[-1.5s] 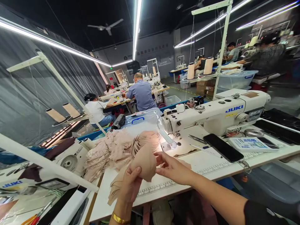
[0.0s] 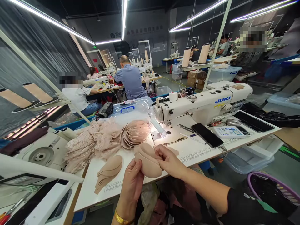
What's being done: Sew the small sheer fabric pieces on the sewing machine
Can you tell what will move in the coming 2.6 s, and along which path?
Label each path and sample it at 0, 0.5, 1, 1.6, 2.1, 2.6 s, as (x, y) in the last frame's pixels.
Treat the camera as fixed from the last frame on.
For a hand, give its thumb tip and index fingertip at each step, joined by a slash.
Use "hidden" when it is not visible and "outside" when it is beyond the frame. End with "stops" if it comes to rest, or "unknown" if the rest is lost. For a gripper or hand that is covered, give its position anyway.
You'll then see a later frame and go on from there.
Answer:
small bunch of beige sheer fabric pieces: (149, 165) (127, 162) (136, 168) (143, 173) (126, 172) (131, 174)
beige sheer fabric piece: (149, 152) (162, 158) (169, 156) (163, 157) (157, 157) (157, 157)
left hand: (141, 159)/(143, 153) (114, 160)/(116, 151) (130, 167)/(132, 163) (141, 169)/(146, 169) (120, 168)/(118, 159) (116, 172)/(118, 166)
right hand: (151, 160)/(156, 156) (160, 146)/(160, 149) (160, 151)/(161, 150) (141, 156)/(142, 157) (168, 147)/(171, 145) (134, 172)/(140, 170)

